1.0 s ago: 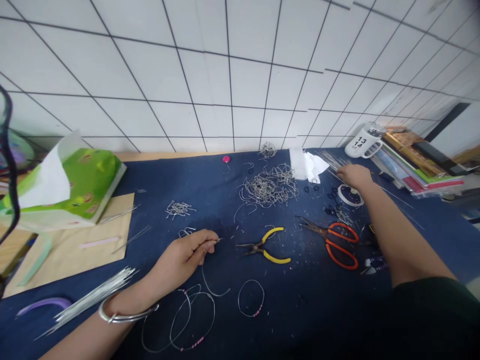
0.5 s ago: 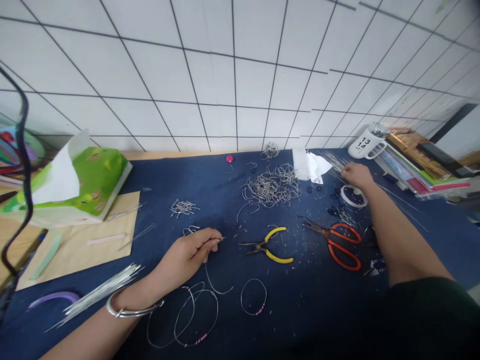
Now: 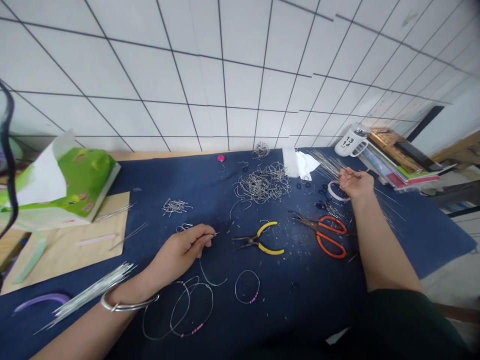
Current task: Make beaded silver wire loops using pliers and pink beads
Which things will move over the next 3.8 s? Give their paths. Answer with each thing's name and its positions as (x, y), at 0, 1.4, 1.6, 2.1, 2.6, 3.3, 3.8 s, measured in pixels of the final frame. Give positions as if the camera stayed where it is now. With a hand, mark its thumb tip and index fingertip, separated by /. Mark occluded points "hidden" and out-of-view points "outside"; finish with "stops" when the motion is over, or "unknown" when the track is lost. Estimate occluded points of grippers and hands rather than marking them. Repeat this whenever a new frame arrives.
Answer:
curved silver wire: (201, 266) (201, 267) (201, 267) (201, 266) (200, 267) (192, 257) (207, 264)
small pink beads: hidden hidden hidden hidden (343, 191) (221, 223) (217, 226)
left hand: (209, 237)/(216, 234) (209, 237)/(216, 235) (209, 237)/(216, 234) (209, 237)/(215, 234) (208, 237)/(216, 236) (195, 231)/(202, 237) (207, 245)/(212, 246)
right hand: (351, 167)/(344, 167) (334, 187)/(335, 186) (333, 186)/(335, 188) (333, 187)/(335, 182) (342, 175)/(335, 184) (235, 204)/(219, 212) (241, 203)/(216, 210)

